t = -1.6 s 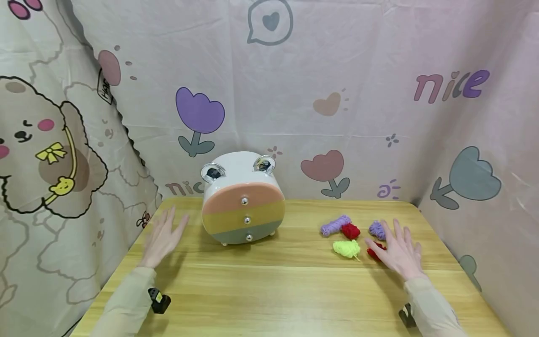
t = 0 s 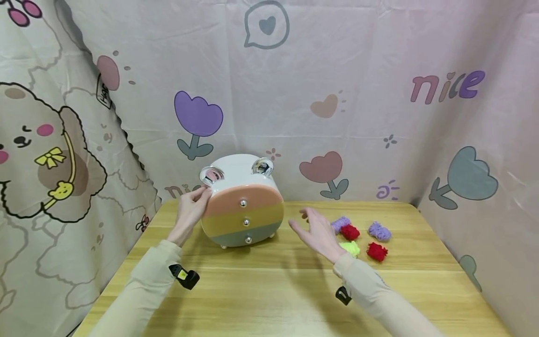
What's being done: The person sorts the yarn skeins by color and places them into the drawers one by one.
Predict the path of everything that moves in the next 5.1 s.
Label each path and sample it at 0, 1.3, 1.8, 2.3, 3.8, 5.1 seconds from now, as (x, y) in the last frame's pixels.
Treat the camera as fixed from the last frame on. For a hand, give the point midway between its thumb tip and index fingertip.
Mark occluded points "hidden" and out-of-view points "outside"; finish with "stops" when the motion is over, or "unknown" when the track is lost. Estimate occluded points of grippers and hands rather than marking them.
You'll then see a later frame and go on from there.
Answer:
peach-pink drawer: (243, 200) (243, 200) (243, 201) (243, 201) (245, 217) (246, 225)
right hand: (290, 219) (238, 210) (236, 207) (236, 207) (240, 224) (242, 238)

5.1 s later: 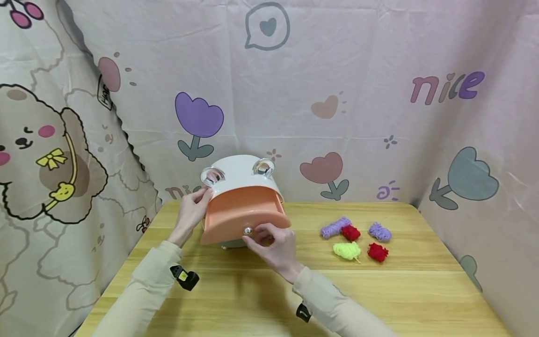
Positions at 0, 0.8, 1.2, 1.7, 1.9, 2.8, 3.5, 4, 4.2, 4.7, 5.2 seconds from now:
neon yellow yarn skein: (347, 251) (347, 251) (347, 251) (347, 251) (347, 251) (347, 251) (344, 251) (344, 252) (344, 252) (343, 244) (334, 224)
right hand: (243, 239) (306, 229) (346, 228) (354, 242) (354, 244) (350, 253) (345, 257) (345, 259) (345, 259) (344, 249) (336, 228)

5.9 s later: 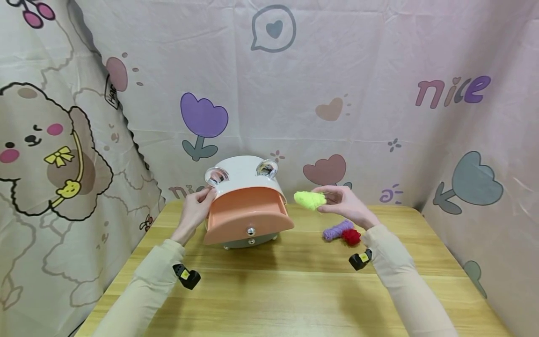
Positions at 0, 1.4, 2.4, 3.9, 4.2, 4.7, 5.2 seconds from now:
neon yellow yarn skein: (310, 199) (257, 202) (270, 202) stops
right hand: (310, 202) (257, 192) (273, 194) (261, 230) (249, 237) (245, 237) (244, 234)

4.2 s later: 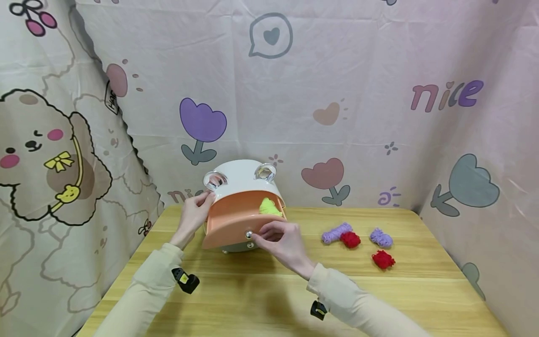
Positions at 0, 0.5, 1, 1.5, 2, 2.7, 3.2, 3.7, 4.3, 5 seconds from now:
peach-pink drawer: (248, 229) (248, 230) (248, 228) (247, 221) (246, 214) (246, 207) stops
right hand: (249, 240) (244, 240) (243, 238) (243, 228) (241, 220) (239, 211) (239, 210) (240, 215) (241, 232) (241, 231)

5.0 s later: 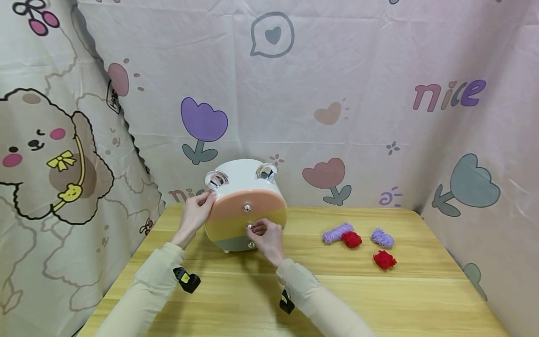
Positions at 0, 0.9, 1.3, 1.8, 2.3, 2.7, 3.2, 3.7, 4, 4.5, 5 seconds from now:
yellow drawer: (248, 227) (249, 232) (250, 237) (251, 242) (252, 245) stops
right hand: (242, 231) (244, 238) (245, 243) (245, 249) (247, 254) (247, 256) (247, 256) (247, 257) (253, 255) (318, 241) (379, 244)

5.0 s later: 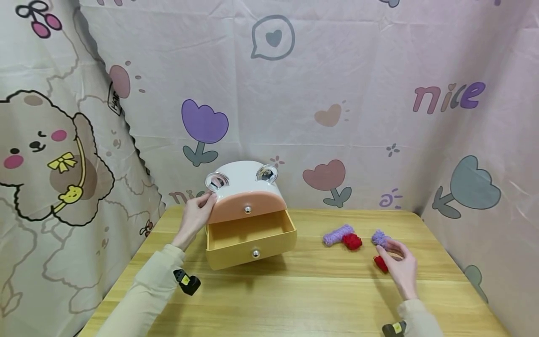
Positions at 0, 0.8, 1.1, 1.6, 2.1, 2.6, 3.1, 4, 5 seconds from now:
red yarn skein: (382, 263) (382, 263) (382, 263) (385, 261) (385, 261) (384, 257) (372, 247) (331, 226) (274, 219)
right hand: (380, 245) (388, 261) (386, 263) (383, 263) (383, 265) (382, 263) (368, 253) (326, 230) (269, 222)

